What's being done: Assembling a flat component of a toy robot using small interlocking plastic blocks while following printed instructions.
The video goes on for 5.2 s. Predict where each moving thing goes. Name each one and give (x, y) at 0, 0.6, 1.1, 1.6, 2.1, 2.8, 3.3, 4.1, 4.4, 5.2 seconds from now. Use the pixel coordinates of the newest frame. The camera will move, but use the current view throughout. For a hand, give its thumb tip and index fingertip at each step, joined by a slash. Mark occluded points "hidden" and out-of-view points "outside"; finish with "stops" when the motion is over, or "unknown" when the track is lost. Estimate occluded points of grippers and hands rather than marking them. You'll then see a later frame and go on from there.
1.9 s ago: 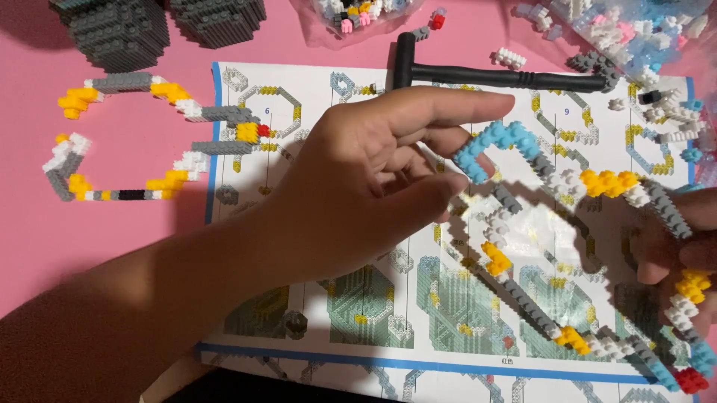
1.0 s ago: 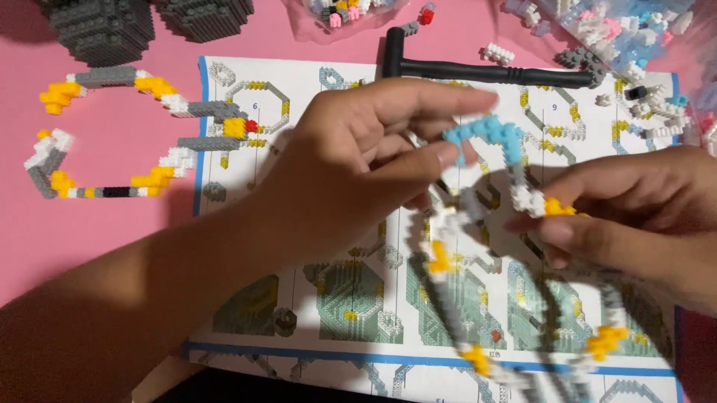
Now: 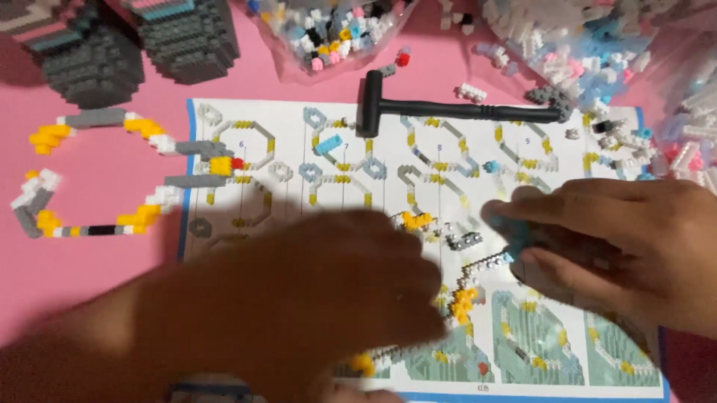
block ring with light blue hook end: (409, 285) (414, 271) (421, 270) (420, 275) (387, 270) (368, 273) (374, 293) (358, 314) (313, 277) (262, 258)
left hand: outside/(417, 333) (295, 119)/(366, 168) (274, 112)/(341, 159) (411, 255)/(408, 237) (442, 300)/(445, 278) (388, 229)/(370, 234) (388, 195)/(384, 162) (464, 348)/(437, 345) (374, 326)/(381, 297) (369, 301)/(345, 271)
right hand: (522, 258)/(497, 203) (555, 305)/(534, 226) (562, 307)/(547, 219) (564, 304)/(550, 215) (542, 315)/(508, 248) (528, 323)/(513, 236) (511, 339)/(505, 250) (534, 360)/(496, 232) (525, 343)/(492, 210) (534, 326)/(535, 266)

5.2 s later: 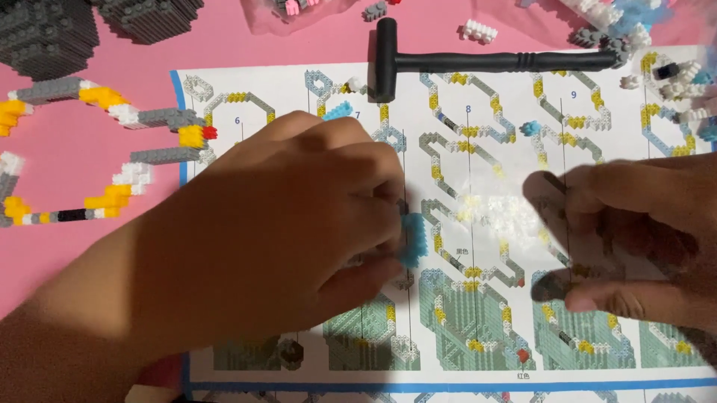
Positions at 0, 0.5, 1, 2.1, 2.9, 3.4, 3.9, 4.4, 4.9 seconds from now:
left hand: (397, 288)/(368, 255) (382, 249)/(351, 247) (374, 258)/(370, 253) (380, 273)/(370, 288) (375, 258)/(382, 305) (356, 272)/(383, 297) (335, 259)/(324, 295) (380, 262)/(393, 204) (321, 150)/(292, 149)
right hand: (577, 301)/(577, 237) (472, 208)/(464, 208) (424, 223)/(433, 209) (419, 239)/(423, 228) (442, 187)/(426, 210) (438, 226)/(423, 234) (442, 214)/(425, 223) (446, 191)/(419, 199) (651, 93)/(588, 72)

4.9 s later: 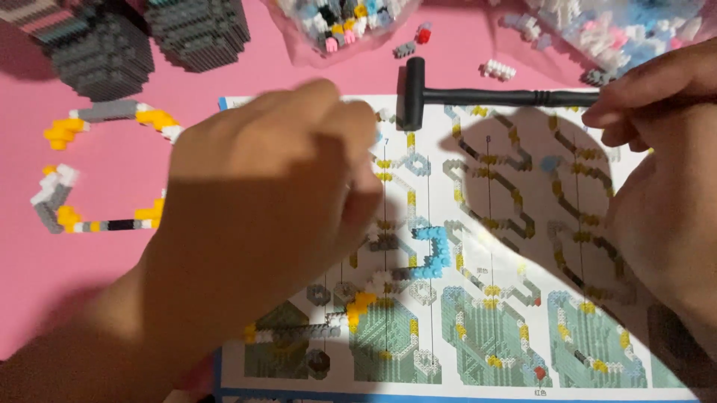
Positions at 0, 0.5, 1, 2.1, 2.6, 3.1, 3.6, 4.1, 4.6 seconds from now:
block ring with light blue hook end: (308, 269) (308, 269) (308, 269) (306, 262) (320, 263) (332, 248) (327, 244) stops
small light blue brick: (550, 163) (553, 154) hidden hidden hidden (428, 205) (429, 203) (448, 206) (448, 208)
left hand: (348, 178)/(324, 178) (320, 152)/(314, 164) (427, 205)/(412, 210) (395, 186)/(388, 213) (408, 198)/(402, 212) (423, 218)/(414, 207) (417, 218)/(398, 223) (421, 213)/(415, 227) (423, 210)/(413, 227)
right hand: (650, 138)/(592, 117) (549, 158)/(551, 142) (450, 206)/(460, 173) (429, 260)/(434, 212) (446, 239)/(460, 226) (449, 215)/(463, 222) (454, 213)/(465, 215) (458, 212)/(463, 214) (458, 214)/(457, 214)

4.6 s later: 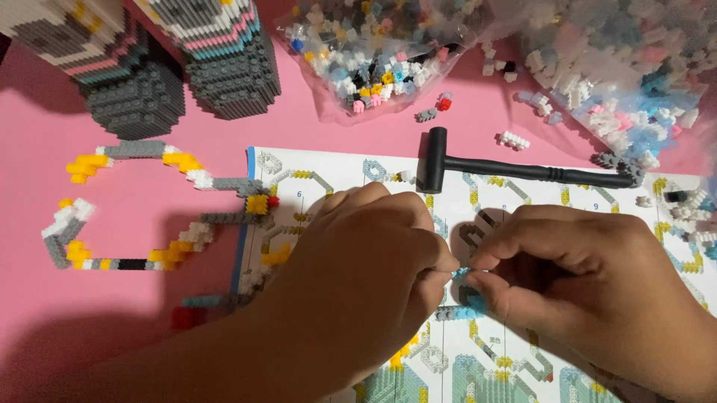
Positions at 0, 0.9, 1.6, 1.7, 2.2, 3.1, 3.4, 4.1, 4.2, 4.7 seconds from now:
block ring with light blue hook end: (338, 308) (339, 302) (334, 312) (352, 304) (392, 295) (483, 345) (486, 346) (476, 342) (466, 338) (475, 337)
left hand: (436, 273)/(425, 289) (424, 279)/(422, 306) (370, 186)/(375, 203) (350, 192)/(349, 205) (305, 236)/(321, 250) (450, 279)/(432, 267) (446, 273)/(430, 285) (438, 276)/(420, 285) (426, 276)/(408, 288) outside/(546, 343)
right hand: (471, 282)/(470, 282) (469, 285)/(472, 284) (460, 327)/(446, 269) (466, 325)/(458, 278) (504, 265)/(500, 274) (485, 268)/(465, 269) (473, 268)/(459, 286) (487, 253)/(450, 248) (500, 239)/(452, 229) (590, 319)/(578, 288)

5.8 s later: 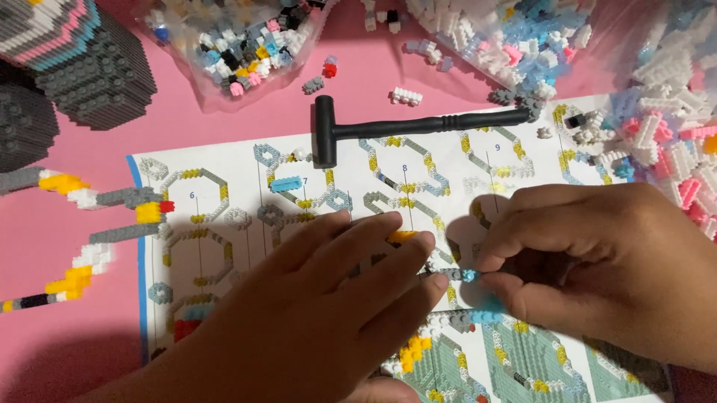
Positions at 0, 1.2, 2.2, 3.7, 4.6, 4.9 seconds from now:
block ring with light blue hook end: (347, 302) (345, 299) (356, 313) (336, 343) (327, 362) (322, 358)
long light blue brick: (287, 184) (287, 184) (287, 184) (285, 191) (352, 213) (352, 213)
left hand: (430, 379)/(431, 282) (407, 328)/(426, 281) unknown
right hand: (477, 291)/(491, 281) (486, 309)/(475, 288) (504, 342)/(472, 251) (622, 96)/(627, 111) (619, 119)/(604, 113) (624, 105)/(607, 85)

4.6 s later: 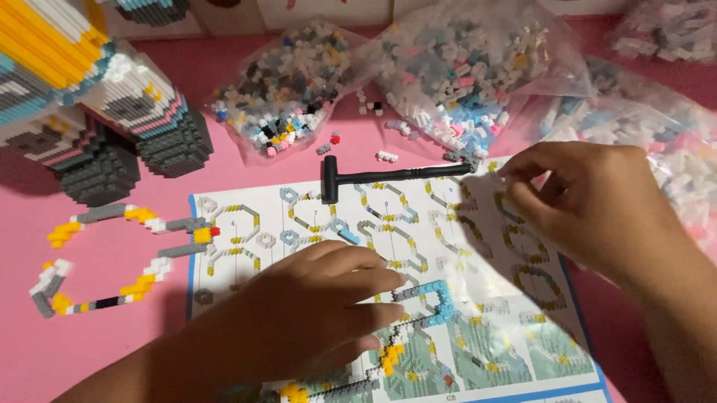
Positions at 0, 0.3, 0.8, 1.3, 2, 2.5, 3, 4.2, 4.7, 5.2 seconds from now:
block ring with light blue hook end: (330, 341) (327, 339) (327, 339) (327, 339) (303, 327) (303, 319) stops
small light blue brick: hidden hidden hidden hidden (438, 285) (425, 304) hidden (448, 311) (423, 298) (415, 297)
left hand: (372, 344)/(398, 311) (366, 339)/(382, 311) (363, 345)/(378, 314) (375, 383)/(408, 316) (359, 373)/(389, 328) (386, 337)/(385, 314) (388, 335)/(392, 302) (387, 333)/(385, 302) (377, 340)/(380, 323) (388, 334)/(384, 311)
right hand: (524, 172)/(516, 168) (526, 164)/(515, 151) (498, 147)/(494, 132) (494, 155)/(497, 144) (448, 304)/(424, 261) (428, 315)/(411, 289) (434, 302)/(417, 271) (460, 326)/(436, 278) (434, 314)/(424, 290) (429, 314)/(416, 286)

